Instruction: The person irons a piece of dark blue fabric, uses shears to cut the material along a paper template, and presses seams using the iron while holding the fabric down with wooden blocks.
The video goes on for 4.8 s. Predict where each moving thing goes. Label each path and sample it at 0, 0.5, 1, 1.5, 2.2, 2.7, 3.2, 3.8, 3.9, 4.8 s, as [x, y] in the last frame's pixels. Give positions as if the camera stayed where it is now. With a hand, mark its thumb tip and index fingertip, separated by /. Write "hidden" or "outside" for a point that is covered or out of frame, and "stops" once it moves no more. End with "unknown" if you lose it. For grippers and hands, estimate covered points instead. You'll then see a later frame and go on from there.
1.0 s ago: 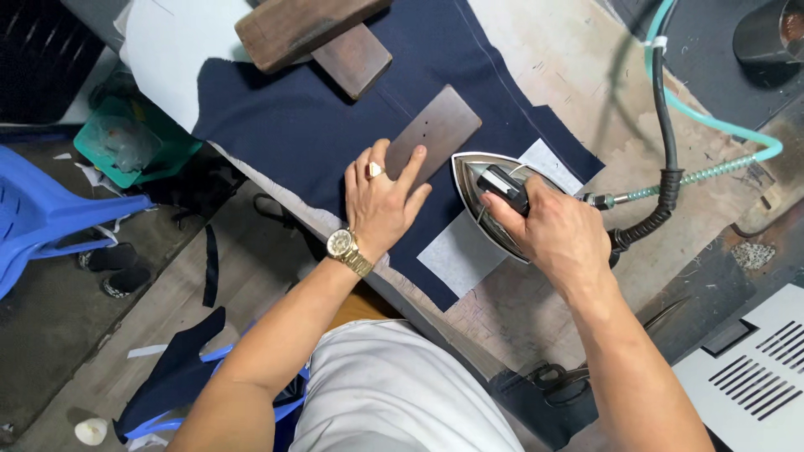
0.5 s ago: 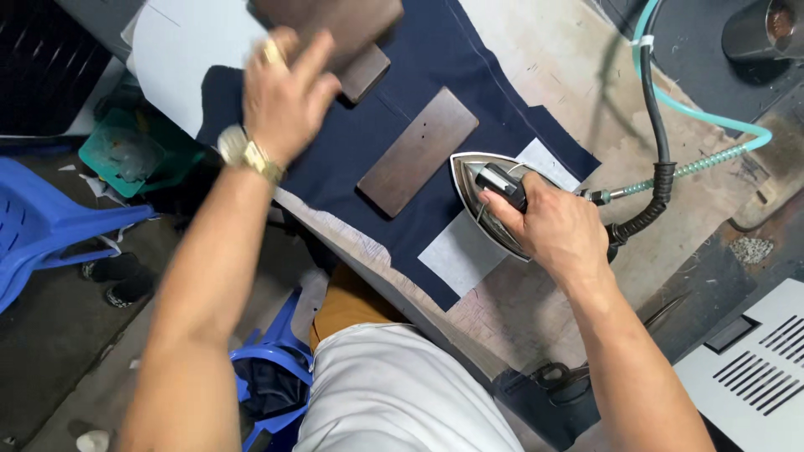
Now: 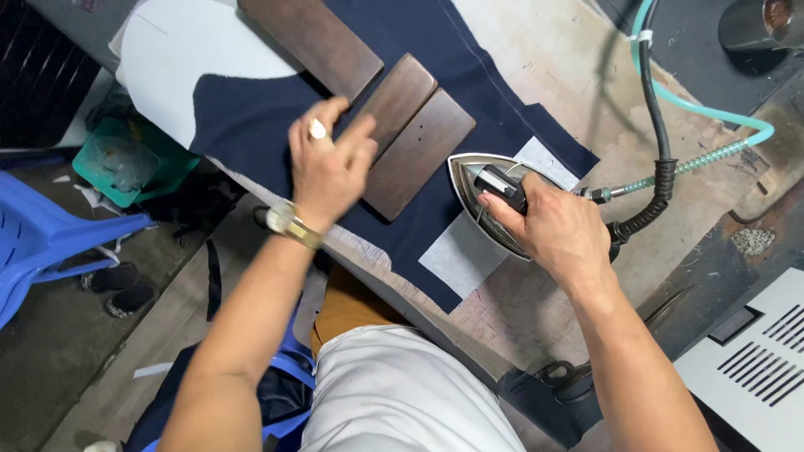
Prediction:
steam iron with black handle: [513, 205] [513, 202] [515, 197] [517, 199] [522, 202] [521, 202] [520, 200] [520, 196] [521, 198] [585, 279]
flat wooden block with small holes: [418, 154] [418, 154] [418, 154] [418, 154] [418, 154] [418, 154] [418, 154] [425, 148] [427, 150] [484, 186]
left hand: [364, 141]/[370, 111] [321, 73]/[358, 31] [419, 154]/[430, 135] [417, 152]/[428, 139] [419, 152]/[430, 139] [418, 153]/[430, 140] [421, 153]/[430, 134] [440, 184]/[428, 131] [438, 186]/[431, 134] [470, 206]/[509, 208]
right hand: [484, 198]/[536, 208] [485, 202]/[537, 211] [487, 202]/[531, 209] [485, 205]/[526, 210] [486, 206]/[527, 210] [486, 207]/[528, 211] [486, 205]/[527, 210] [487, 205]/[527, 210] [490, 208]/[530, 214] [560, 288]/[587, 311]

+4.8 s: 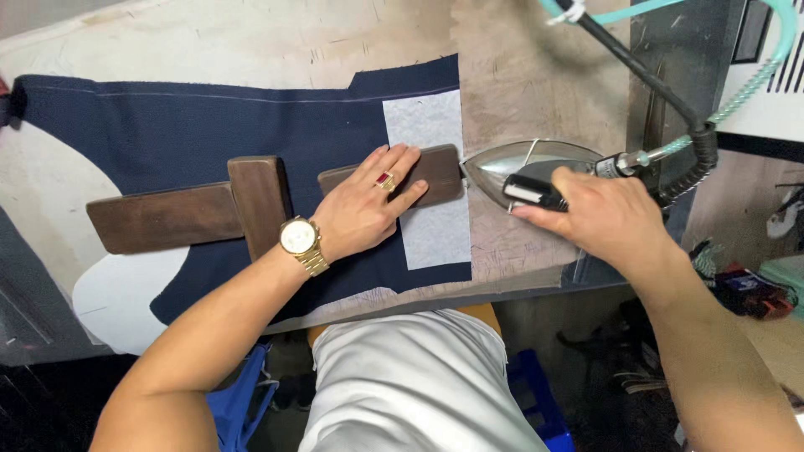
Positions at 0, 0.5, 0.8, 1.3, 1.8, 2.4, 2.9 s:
steam iron with black handle: [538, 180] [562, 158] [560, 142] [561, 143] [559, 138] [563, 112] outside
flat wooden block with small holes: [392, 180] [408, 182] stops
thick wooden block: [263, 211] [268, 216] [282, 207] [321, 213] stops
long flat wooden block: [166, 217] [166, 217] [166, 217] [166, 217] [218, 196] stops
left hand: [395, 210]/[422, 185] [304, 245]/[278, 225] [311, 248]/[277, 224] [307, 256]/[284, 222] [247, 232]/[229, 182] [263, 278]/[247, 266] [266, 349]/[248, 343]
right hand: [519, 213]/[566, 201] [572, 123]/[607, 157] [575, 100]/[610, 136] [576, 94]/[611, 131] [577, 87]/[614, 126] [577, 56]/[599, 88] outside

